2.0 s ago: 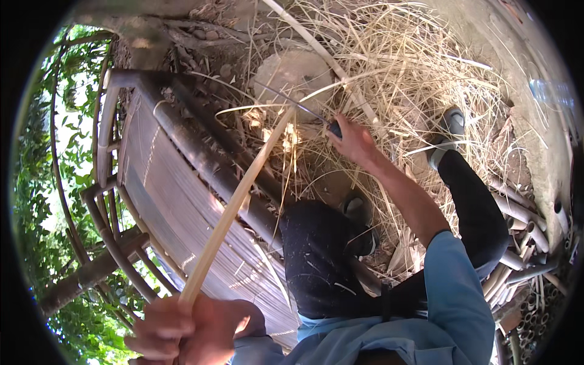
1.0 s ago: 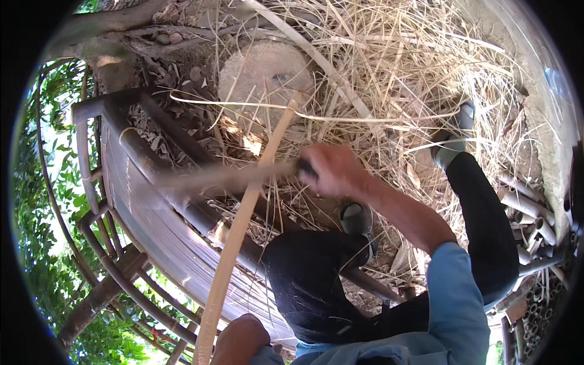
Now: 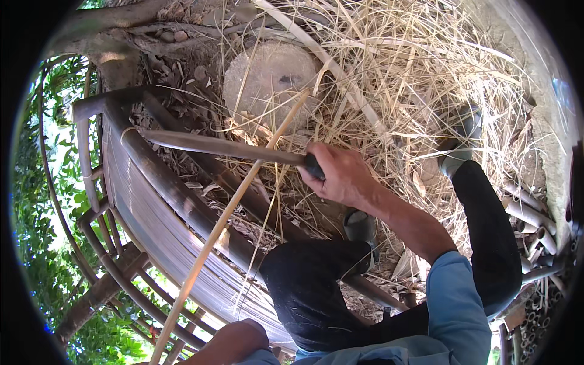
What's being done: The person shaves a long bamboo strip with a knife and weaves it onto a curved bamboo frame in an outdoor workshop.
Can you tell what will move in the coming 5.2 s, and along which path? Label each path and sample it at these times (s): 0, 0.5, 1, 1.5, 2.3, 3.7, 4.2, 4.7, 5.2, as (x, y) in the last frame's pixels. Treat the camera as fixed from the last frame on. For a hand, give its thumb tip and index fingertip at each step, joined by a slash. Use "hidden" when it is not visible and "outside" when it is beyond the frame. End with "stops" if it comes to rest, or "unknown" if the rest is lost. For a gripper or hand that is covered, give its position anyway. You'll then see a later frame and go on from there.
long knife with black handle: (239, 150) (304, 115) (310, 122) (309, 89) (308, 84) (314, 106) (314, 85) (323, 86) (307, 104)
thin narrow bamboo strip: (219, 226) (225, 227) (218, 217) (211, 221) (220, 217) (209, 221) (210, 220) (213, 218) (140, 306)
right hand: (306, 160)/(316, 150) (326, 131)/(333, 127) (315, 138)/(324, 132) (328, 122)/(338, 118) (326, 120)/(335, 116) (332, 129)/(339, 125) (333, 127)/(342, 122) (330, 128)/(340, 122) (318, 148)/(337, 117)

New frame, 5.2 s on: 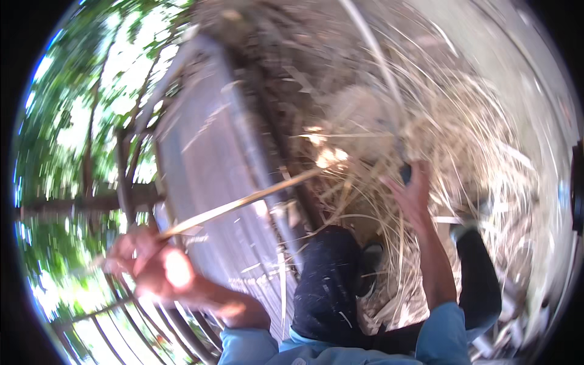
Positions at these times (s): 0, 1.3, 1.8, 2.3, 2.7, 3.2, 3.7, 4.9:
long knife with black handle: (400, 146) (371, 135) (253, 221) (219, 245) (201, 261) (193, 262) (192, 263) (226, 270)
thin narrow bamboo strip: (201, 219) (191, 307) (203, 297) (224, 278) (226, 292) (221, 296) stops
left hand: (128, 245)/(125, 252) (198, 309)/(193, 304) (207, 299)/(204, 295) (249, 308)/(239, 308) (242, 324)/(243, 324) (241, 332)/(245, 334) (238, 334)/(243, 338) (235, 315)/(234, 316)
right hand: (393, 177)/(413, 164) (404, 206)/(434, 191) (301, 250)/(309, 240) (249, 268)/(256, 258) (214, 279)/(224, 272) (207, 282)/(210, 272) (207, 283)/(210, 274) (250, 274)/(248, 264)

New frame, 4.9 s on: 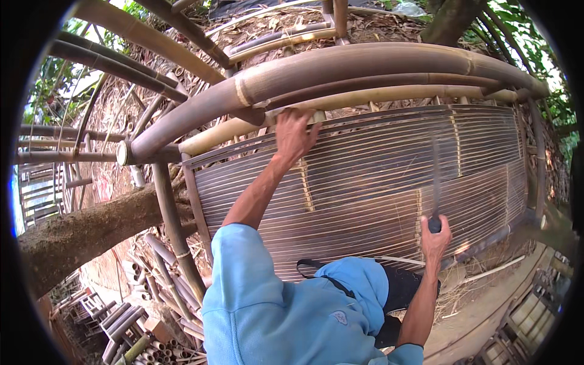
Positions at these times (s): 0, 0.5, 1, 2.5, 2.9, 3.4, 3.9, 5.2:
long knife with black handle: (436, 192) (377, 198) stops
thin narrow bamboo strip: (351, 117) (312, 128) (295, 132) (296, 130) stops
left hand: (317, 128)/(309, 118) (240, 156)/(215, 146) (233, 155)/(203, 156) (235, 154)/(203, 162) (235, 154)/(203, 162) (233, 154)/(202, 161) (233, 154)/(201, 161) (236, 156)/(209, 154)
right hand: (425, 217)/(434, 217) (403, 208)/(413, 194) (374, 121)/(380, 106) (370, 130)/(374, 121) (367, 131)/(372, 122) (364, 131)/(368, 125) (360, 132)/(368, 127) (363, 121)/(378, 112)

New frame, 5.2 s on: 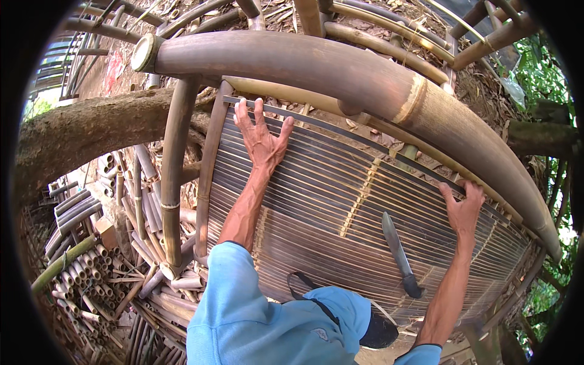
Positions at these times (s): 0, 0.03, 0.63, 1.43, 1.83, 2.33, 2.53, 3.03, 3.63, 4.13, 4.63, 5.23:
thin narrow bamboo strip: (388, 151) (388, 153) (385, 159) (476, 186) stops
left hand: (293, 120)/(261, 98) (293, 121)/(261, 100) (292, 125)/(267, 104) (282, 118)/(270, 106) (315, 120)/(302, 96) (437, 184)/(433, 163) (445, 187)/(440, 174) (439, 176)/(427, 163) (442, 163)/(449, 142) (519, 171)/(538, 139) (518, 175)/(534, 148) (549, 221)/(550, 197)
right hand: (442, 186)/(456, 186) (443, 186)/(459, 187) (436, 189)/(450, 187) (424, 187)/(439, 177) (409, 273)/(435, 259) (391, 289)/(417, 280) (400, 293)/(427, 282) (401, 343)/(414, 346) (382, 361)/(388, 363) (416, 359)/(419, 359) (458, 302)/(464, 300) (522, 241)/(526, 239)

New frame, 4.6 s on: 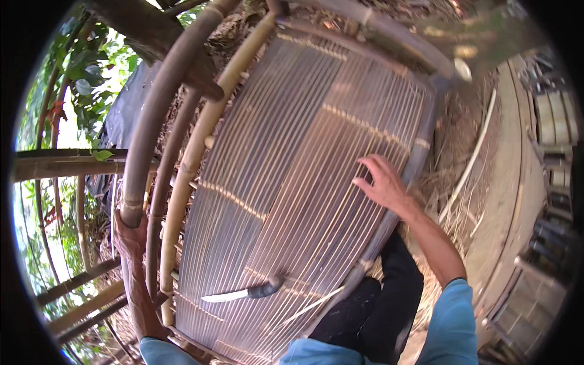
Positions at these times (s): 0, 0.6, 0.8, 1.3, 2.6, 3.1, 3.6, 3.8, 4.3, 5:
long knife with black handle: (243, 294) (243, 294) (243, 294) (243, 294) (243, 294) (243, 294) (243, 294) (243, 294) (240, 288) (428, 303)
left hand: (142, 215)/(120, 207) (166, 92)/(149, 109) (160, 95)/(145, 110) (164, 92)/(140, 99) (261, 286)/(248, 287) (357, 289)/(350, 290) (392, 287)/(388, 287) (338, 304)/(333, 305) (339, 317)/(338, 310) (388, 285)/(387, 281)
right hand: (356, 179)/(361, 160) (265, 62)/(265, 50) (258, 68)/(266, 63) (292, 133)/(281, 106) (390, 299)/(395, 293) (419, 278)/(418, 278) (397, 280)/(400, 275) (370, 272)/(375, 266) (254, 283)/(247, 277) (413, 322)/(415, 320)

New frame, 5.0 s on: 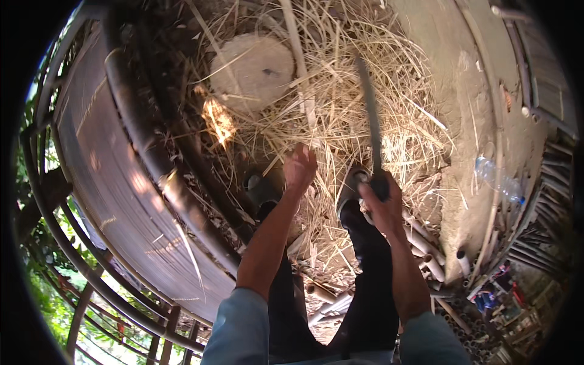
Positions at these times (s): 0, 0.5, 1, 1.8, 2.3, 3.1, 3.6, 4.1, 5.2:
long knife with black handle: (374, 137) (415, 148) outside hidden (479, 284) (500, 287) hidden hidden hidden
wide split bamboo slat: (296, 46) (308, 21) outside hidden hidden hidden hidden hidden hidden
left hand: (309, 151)/(305, 147) (307, 135)/(294, 121) (346, 186)/(335, 188) unknown
right hand: (361, 187)/(367, 178) (401, 191)/(408, 189) (345, 10)/(354, 18) unknown

